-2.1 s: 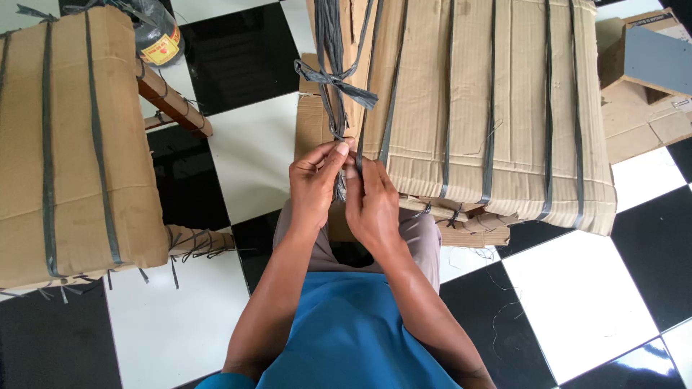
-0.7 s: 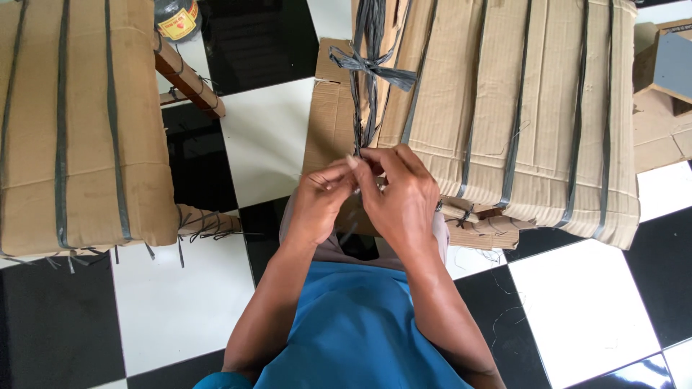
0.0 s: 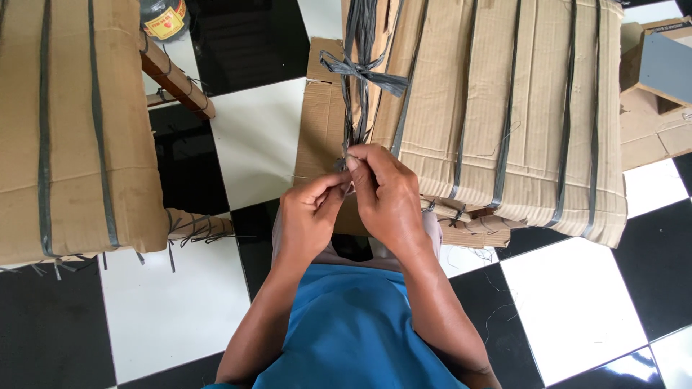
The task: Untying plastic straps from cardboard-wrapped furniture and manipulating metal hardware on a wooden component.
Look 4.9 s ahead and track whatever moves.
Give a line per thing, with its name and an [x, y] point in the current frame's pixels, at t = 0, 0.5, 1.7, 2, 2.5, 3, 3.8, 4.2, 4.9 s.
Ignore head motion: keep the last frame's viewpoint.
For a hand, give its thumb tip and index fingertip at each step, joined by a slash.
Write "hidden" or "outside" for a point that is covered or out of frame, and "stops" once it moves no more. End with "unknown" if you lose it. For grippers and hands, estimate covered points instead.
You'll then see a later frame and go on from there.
short grey plastic strap: [346, 168] [346, 169] [343, 165] [342, 171] [339, 170] [349, 135] [354, 138] [356, 140] [355, 150]
left hand: [342, 188]/[351, 177] [343, 175]/[343, 168] [344, 175]/[351, 161] [342, 177]/[332, 187] [327, 164]/[304, 199] [298, 124]/[291, 155] [262, 142]/[277, 168] [288, 149]/[289, 176] [324, 170]/[335, 179]
right hand: [353, 159]/[345, 161] [354, 173]/[348, 165] [353, 169]/[355, 186] [352, 167]/[356, 183] [349, 172]/[352, 169] [388, 141]/[385, 141] [380, 145]/[378, 146] [380, 143]/[378, 150] [374, 153]/[365, 148]

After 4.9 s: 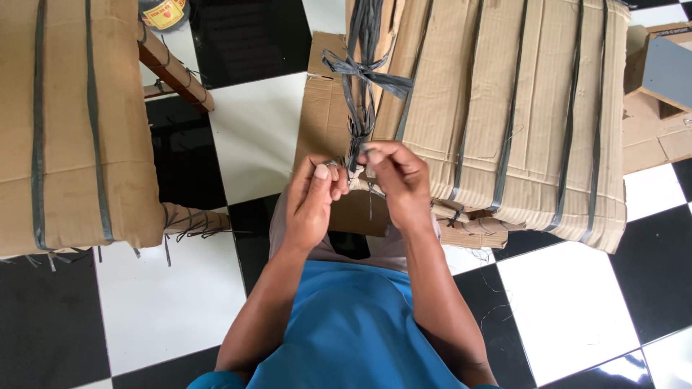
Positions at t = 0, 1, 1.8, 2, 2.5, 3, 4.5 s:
left hand: [323, 169]/[334, 179] [355, 145]/[356, 144] [350, 165]/[355, 152] [355, 158]/[350, 144] [345, 141]/[343, 133] [344, 123]/[345, 121] [351, 135]/[340, 113]
right hand: [375, 153]/[366, 147] [360, 157]/[357, 169] [357, 166]/[354, 157] [357, 165]/[351, 157] [355, 164]/[355, 150] [363, 168]/[354, 166] [355, 184]/[352, 175]

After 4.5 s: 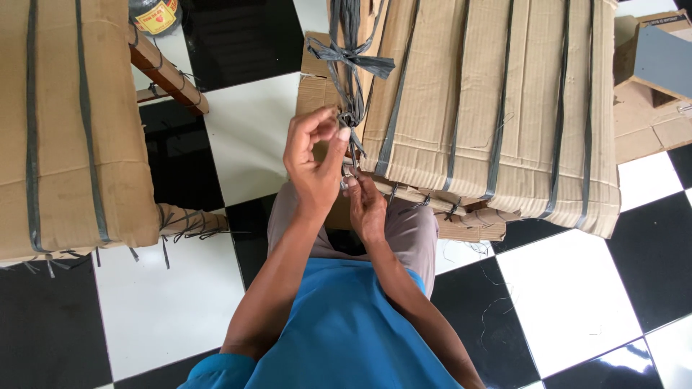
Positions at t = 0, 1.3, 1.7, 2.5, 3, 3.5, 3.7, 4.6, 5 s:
left hand: [344, 127]/[332, 106] [349, 236]/[348, 233] [329, 232]/[327, 223] [348, 230]/[350, 208] [372, 233]/[371, 217] [376, 273]/[372, 254] [353, 329]/[355, 299] [199, 338]/[209, 333] [324, 363]/[308, 346]
right hand: [351, 180]/[348, 171] [446, 146]/[447, 142] [447, 148]/[446, 142] [441, 141]/[440, 134] [442, 134]/[440, 132] [445, 154]/[452, 133] [435, 250]/[440, 226] outside outside

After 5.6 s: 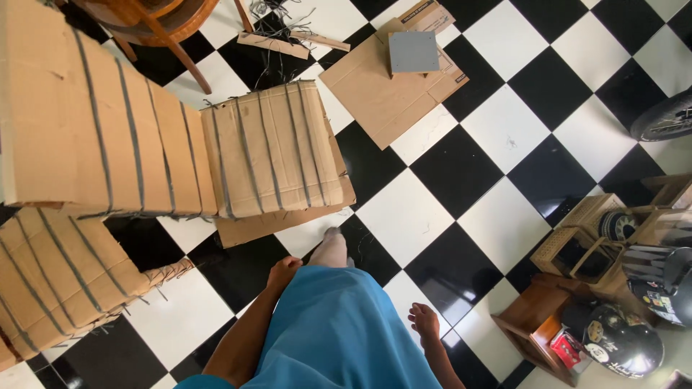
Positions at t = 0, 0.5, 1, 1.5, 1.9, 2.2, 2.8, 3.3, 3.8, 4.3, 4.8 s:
left hand: [301, 265]/[300, 265] [330, 224]/[324, 231] [338, 147]/[334, 154] [360, 150]/[359, 155] [367, 115]/[362, 125] [352, 77]/[347, 88] [332, 35]/[329, 48] [339, 17]/[342, 30] outside/[333, 15] [325, 21]/[322, 29] outside
right hand: [415, 306]/[413, 306] [428, 268]/[424, 267] [448, 202]/[446, 204] [474, 158]/[472, 155] [473, 67]/[468, 71] [432, 68]/[431, 72] [426, 10]/[424, 21] outside outside [365, 0]/[366, 1] [373, 2]/outside

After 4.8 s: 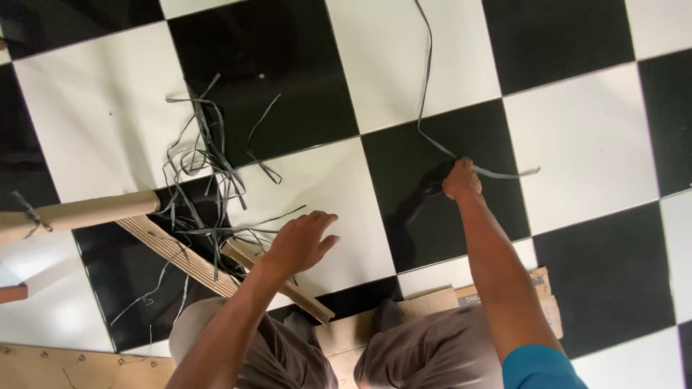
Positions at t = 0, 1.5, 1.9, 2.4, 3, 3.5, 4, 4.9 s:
long grey plastic strap: [423, 99] hidden hidden outside outside outside outside hidden

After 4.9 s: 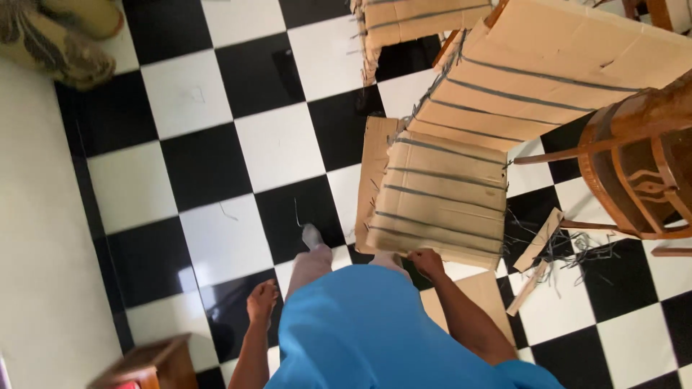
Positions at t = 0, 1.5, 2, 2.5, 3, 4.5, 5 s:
long grey plastic strap: hidden [420, 202] [420, 116] [443, 87] [520, 37] outside [672, 53]
left hand: [270, 284]/[274, 282] [298, 134]/[297, 136] [396, 40]/[409, 44] [435, 17]/[436, 21] outside [675, 52]/outside [631, 45]/[647, 56]
right hand: [409, 255]/[412, 259] [393, 156]/[393, 153] [396, 69]/[395, 71] [443, 57]/[443, 56] [514, 29]/[517, 31] outside [644, 75]/[660, 73]

